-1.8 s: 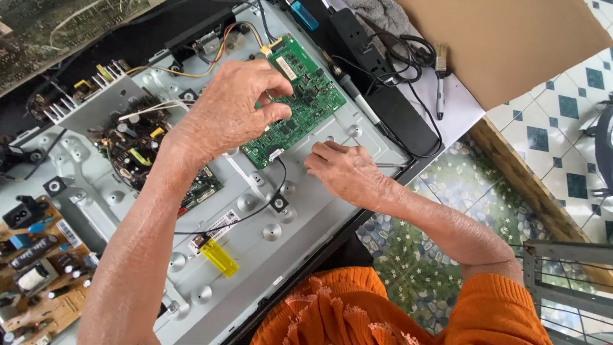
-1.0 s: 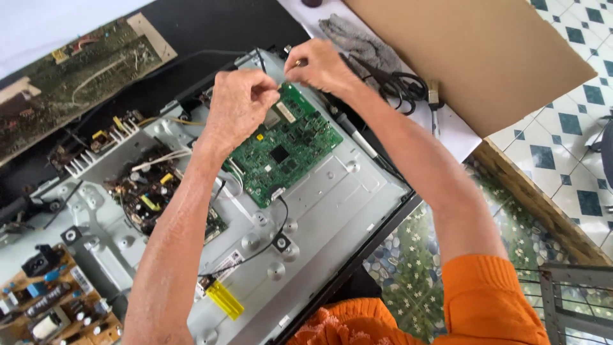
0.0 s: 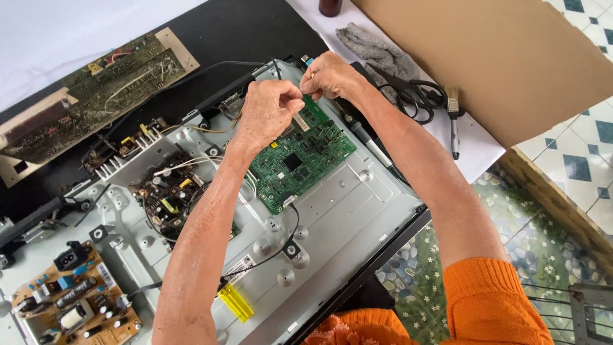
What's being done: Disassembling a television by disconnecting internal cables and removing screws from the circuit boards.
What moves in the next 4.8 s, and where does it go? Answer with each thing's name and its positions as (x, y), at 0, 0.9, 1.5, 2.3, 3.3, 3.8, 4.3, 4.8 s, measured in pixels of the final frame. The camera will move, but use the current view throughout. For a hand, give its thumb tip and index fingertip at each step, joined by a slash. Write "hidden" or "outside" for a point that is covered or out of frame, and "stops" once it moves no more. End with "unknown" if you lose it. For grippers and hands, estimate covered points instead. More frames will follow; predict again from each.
slim clear-handled screwdriver: (314, 77) hidden hidden hidden (334, 90) (314, 77) (345, 80) (342, 79)
left hand: (292, 106)/(297, 109) (287, 94)/(295, 99) (289, 93)/(297, 97) (291, 95)/(300, 100) (289, 95)/(299, 100) (291, 93)/(300, 98) (300, 71)/(298, 82) (291, 60)/(296, 68)
right hand: (306, 93)/(303, 91) (304, 91)/(302, 92) (303, 93)/(302, 92) (304, 92)/(301, 88) (303, 90)/(305, 88) (305, 91)/(304, 89) (297, 63)/(298, 62) (293, 61)/(301, 58)

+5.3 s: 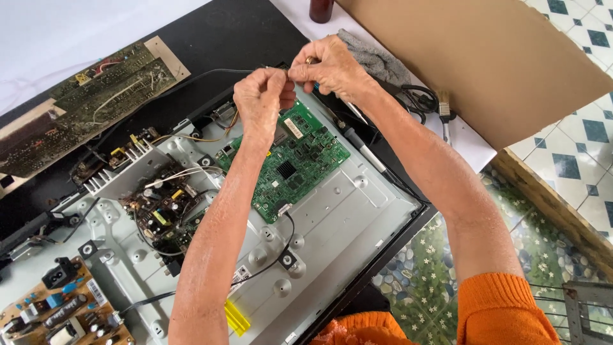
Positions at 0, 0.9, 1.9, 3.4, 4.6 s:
slim clear-handled screwdriver: (337, 93) (299, 83) (328, 95) stops
left hand: (282, 73)/(290, 81) (281, 101)/(285, 102) (285, 98)/(287, 100) (275, 104)/(284, 109) (287, 99)/(288, 99)
right hand: (286, 74)/(293, 75) (296, 97)/(293, 96) (294, 102)/(304, 100) (301, 100)/(301, 98) (291, 99)/(293, 94)

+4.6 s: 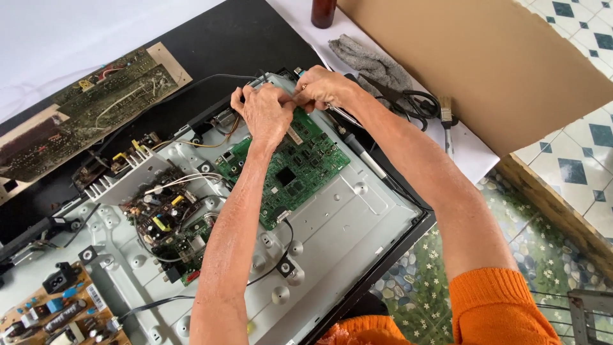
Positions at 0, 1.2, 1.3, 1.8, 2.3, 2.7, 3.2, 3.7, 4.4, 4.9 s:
slim clear-handled screwdriver: (329, 105) (304, 88) (304, 88) (331, 108) (331, 111) (331, 112) (316, 93) (311, 90) (333, 110) (330, 113)
right hand: (293, 106)/(294, 100) (305, 101)/(303, 106) (302, 100)/(303, 105) (295, 106)/(295, 100) stops

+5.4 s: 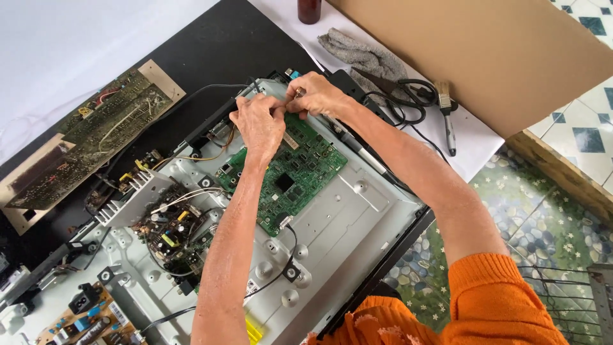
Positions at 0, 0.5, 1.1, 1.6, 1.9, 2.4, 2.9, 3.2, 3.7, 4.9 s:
slim clear-handled screwdriver: (322, 114) (322, 113) (325, 113) (325, 117) (325, 117) (305, 97) (311, 99) (332, 127) (338, 130) (353, 214)
left hand: (280, 112)/(283, 112) (281, 113)/(285, 113) (285, 111)/(287, 112) (285, 111)/(287, 113) (285, 111)/(287, 112) (284, 114)/(288, 115) (284, 114)/(287, 116) (286, 112)/(284, 116) (276, 112)/(278, 113) (271, 268)/(275, 257)
right hand: (287, 111)/(286, 105) (289, 112)/(288, 106) (286, 109)/(291, 104) (286, 108)/(291, 104) (286, 108)/(290, 103) (290, 109)/(292, 108) (295, 111)/(292, 106) (299, 111)/(293, 107) (304, 117)/(293, 113) (340, 219)/(330, 209)

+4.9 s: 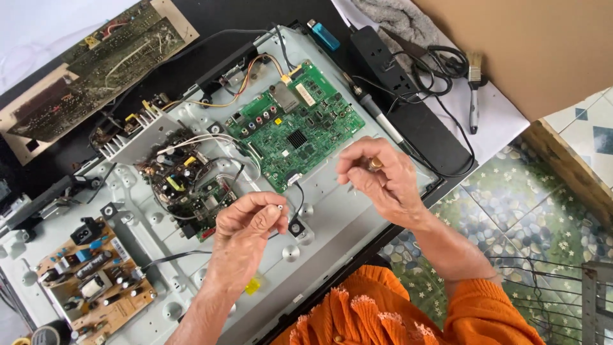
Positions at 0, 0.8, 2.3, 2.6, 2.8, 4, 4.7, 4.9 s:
slim clear-handled screwdriver: (370, 166) (398, 240) (308, 37) (308, 41) (308, 42) (307, 52) (310, 44) (318, 29)
left hand: (277, 213)/(282, 203) (292, 245)/(295, 239) (290, 258)/(296, 246) (291, 259)/(296, 250) (290, 258)/(297, 251) (281, 253)/(289, 240) stops
right hand: (355, 170)/(346, 158) (358, 214)/(348, 214) (312, 58)/(310, 58) (310, 59)/(309, 62) (310, 59)/(309, 63) (303, 62)/(310, 58) (308, 59)/(310, 64) (306, 52)/(308, 52)

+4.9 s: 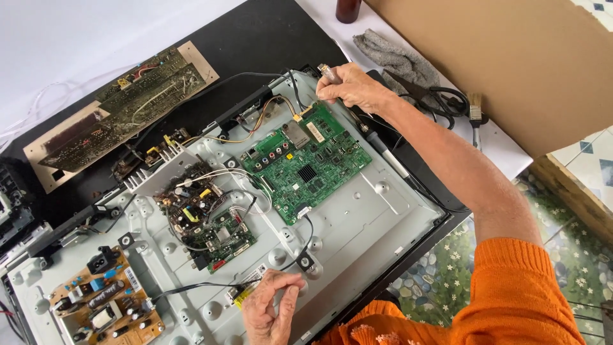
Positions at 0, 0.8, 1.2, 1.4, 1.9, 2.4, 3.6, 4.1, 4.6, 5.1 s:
slim clear-handled screwdriver: (330, 77) (328, 82) (323, 80) (323, 78) (317, 77) (320, 81) (316, 95) stops
left hand: (293, 285)/(302, 275) (298, 285)/(305, 276) (294, 286)/(303, 276) (295, 285)/(305, 277) (298, 288)/(303, 279) (290, 289)/(299, 280) (288, 290)/(295, 283) (297, 297)/(303, 288) (339, 344)/(344, 335) outside/(328, 342)
right hand: (319, 97)/(321, 96) (318, 102)/(320, 100) (321, 104)/(319, 98) (318, 104)/(328, 86) (320, 103)/(316, 103) (322, 101)/(320, 105) (312, 104)/(313, 95) (318, 102)/(324, 97) stops

